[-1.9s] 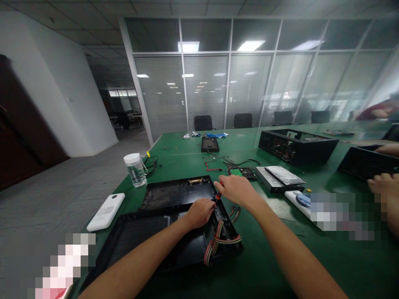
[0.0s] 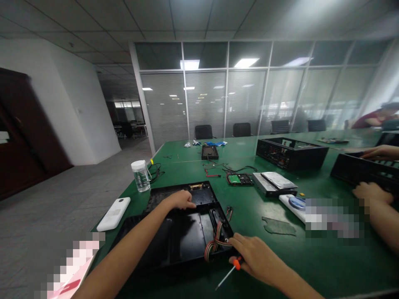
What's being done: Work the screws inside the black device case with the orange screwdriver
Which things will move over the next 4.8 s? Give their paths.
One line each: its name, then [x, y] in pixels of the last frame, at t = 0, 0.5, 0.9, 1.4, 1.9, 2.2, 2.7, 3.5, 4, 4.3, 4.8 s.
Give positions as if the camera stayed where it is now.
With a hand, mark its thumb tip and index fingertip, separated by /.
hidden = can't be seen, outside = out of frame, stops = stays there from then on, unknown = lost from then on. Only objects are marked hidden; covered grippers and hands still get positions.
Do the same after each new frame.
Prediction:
orange-handled screwdriver: [236, 265] [246, 257] [223, 195] [233, 206] [234, 202] [236, 200] [235, 201] [237, 194] [235, 195] [224, 205] [223, 204]
black case panel with ribbon cables: [171, 241] [181, 243] [175, 191] [172, 200] stops
black case panel with small gold circuit board: [181, 196] [181, 191] [174, 219] [173, 252] [171, 243] stops
left hand: [194, 210]/[187, 209] [186, 203]/[187, 200] [186, 245]/[187, 243] [182, 284]/[185, 278] [206, 224]/[207, 218] [211, 221]/[211, 219] [211, 218]/[211, 220] [208, 218]/[207, 221] [209, 215]/[209, 219] [208, 216]/[209, 215] [208, 217]/[210, 202]
right hand: [238, 262]/[232, 254] [253, 258]/[244, 250] [221, 212]/[215, 206] [239, 205]/[231, 200] [238, 203]/[232, 200] [240, 201]/[234, 199] [237, 202]/[232, 201] [240, 199]/[241, 190] [243, 185]/[243, 190] [230, 196]/[232, 199] [230, 197]/[231, 199]

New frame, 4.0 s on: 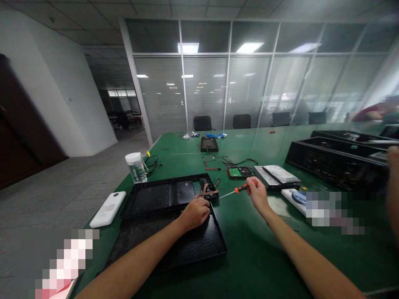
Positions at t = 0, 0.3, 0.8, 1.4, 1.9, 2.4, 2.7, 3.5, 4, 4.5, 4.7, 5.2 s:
orange-handled screwdriver: [238, 190] [226, 202] [225, 200] [214, 198] [213, 197] [214, 197] [214, 197] [241, 177] [237, 209] [253, 294] [230, 249] hidden
black case panel with ribbon cables: [170, 195] [170, 195] [170, 195] [170, 195] [170, 195] [170, 195] [170, 195] [170, 195] [170, 195] [170, 196] [164, 195] [167, 234]
black case panel with small gold circuit board: [168, 241] [168, 241] [167, 242] [167, 242] [168, 242] [168, 242] [168, 241] [168, 240] [170, 243] [180, 256] [174, 238] hidden
left hand: [209, 211]/[209, 215] [208, 212]/[209, 211] [208, 213]/[211, 198] [209, 214]/[211, 199] [209, 214]/[211, 199] [209, 214]/[212, 202] [209, 213]/[212, 203] [215, 224]/[215, 215] [200, 192]/[201, 187] [182, 211]/[185, 206] [182, 205]/[183, 200] [175, 264]/[176, 260]
right hand: [247, 180]/[247, 185] [233, 192]/[234, 195] [233, 193]/[233, 195] [214, 185]/[219, 187] [211, 183]/[220, 189] [211, 185]/[216, 190] [212, 183]/[221, 191] [256, 181]/[248, 184] [227, 209]/[227, 211] [255, 275]/[249, 276] [239, 247]/[230, 242] unknown

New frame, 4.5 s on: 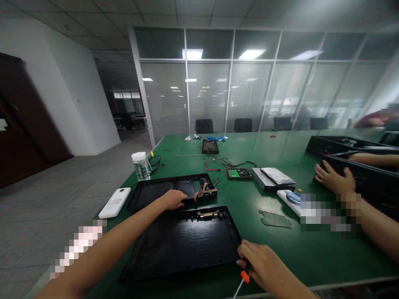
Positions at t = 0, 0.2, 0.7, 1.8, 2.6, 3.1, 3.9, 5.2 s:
orange-handled screwdriver: [244, 277] [225, 240] hidden [226, 195] [222, 195] [229, 191] [231, 183] [217, 195]
black case panel with ribbon cables: [173, 192] [168, 190] [171, 220] [171, 226] [170, 225] stops
black case panel with small gold circuit board: [181, 243] [176, 228] hidden [180, 187] stops
left hand: [183, 207]/[186, 202] [183, 200]/[184, 196] [176, 247]/[177, 244] [181, 202]/[188, 196] [206, 200]/[207, 200] [207, 203]/[209, 204] stops
right hand: [246, 262]/[242, 263] [234, 239]/[226, 234] unknown

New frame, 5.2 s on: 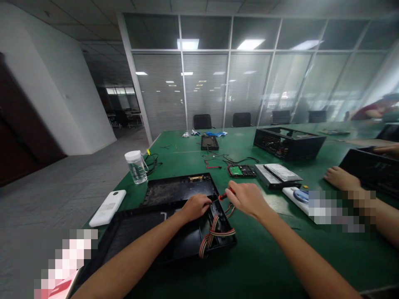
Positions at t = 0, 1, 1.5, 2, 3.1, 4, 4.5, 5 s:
orange-handled screwdriver: [221, 198] [216, 192] [215, 192] [216, 192] [246, 176] [239, 263] [265, 280] [253, 241]
black case panel with ribbon cables: [167, 235] [168, 236] [167, 236] [167, 234] [167, 235] [168, 239] [181, 247] [172, 182]
black case panel with small gold circuit board: [180, 189] [180, 189] [180, 189] [180, 189] [180, 189] [181, 189] [182, 189] [177, 219]
left hand: [209, 206]/[212, 205] [209, 207]/[211, 206] [208, 207]/[210, 206] [209, 207]/[211, 205] [208, 205]/[212, 205] [189, 198]/[188, 197] [184, 203]/[186, 199] [173, 261]/[173, 261]
right hand: [226, 191]/[231, 192] [216, 183]/[221, 184] [217, 183]/[221, 183] [217, 182]/[221, 184] [258, 183]/[252, 187] [240, 256]/[236, 251] [262, 268]/[256, 265] [222, 205]/[214, 201]

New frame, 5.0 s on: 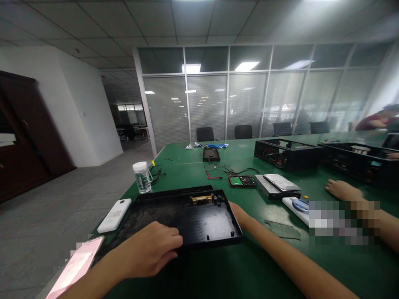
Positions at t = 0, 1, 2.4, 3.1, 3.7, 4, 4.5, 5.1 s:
orange-handled screwdriver: [249, 248] [237, 204] [236, 204] [227, 200] [227, 206] [226, 206] [218, 204] [216, 200]
black case panel with ribbon cables: [175, 190] [173, 201] stops
black case panel with small gold circuit board: [178, 222] hidden [173, 241] stops
right hand: [221, 213]/[214, 209] [233, 205]/[231, 206] [232, 203]/[232, 207] [231, 207]/[234, 203] [234, 195]/[234, 198] [233, 196]/[234, 198] [217, 197]/[223, 198] [213, 189]/[219, 191]

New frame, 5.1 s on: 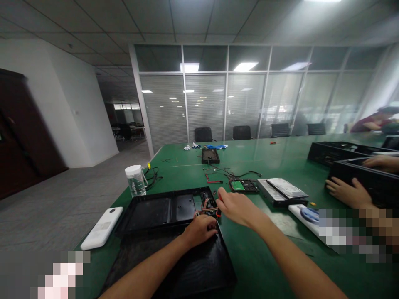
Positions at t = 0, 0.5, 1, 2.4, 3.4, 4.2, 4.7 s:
orange-handled screwdriver: [219, 213] [219, 213] [230, 216] outside hidden [228, 221] [224, 221]
black case panel with ribbon cables: [170, 210] [170, 210] [170, 210] [169, 210] [165, 272] [167, 260] [169, 265]
black case panel with small gold circuit board: [171, 262] [171, 264] [169, 265] [168, 272] hidden [182, 209] [182, 209]
left hand: [216, 234]/[216, 229] [216, 234]/[216, 229] [216, 233]/[216, 229] [183, 221]/[179, 221] outside [189, 225]/[195, 211] [188, 229]/[197, 230]
right hand: [216, 199]/[222, 201] [215, 200]/[224, 203] [234, 203]/[236, 212] [240, 298]/[236, 293] unknown

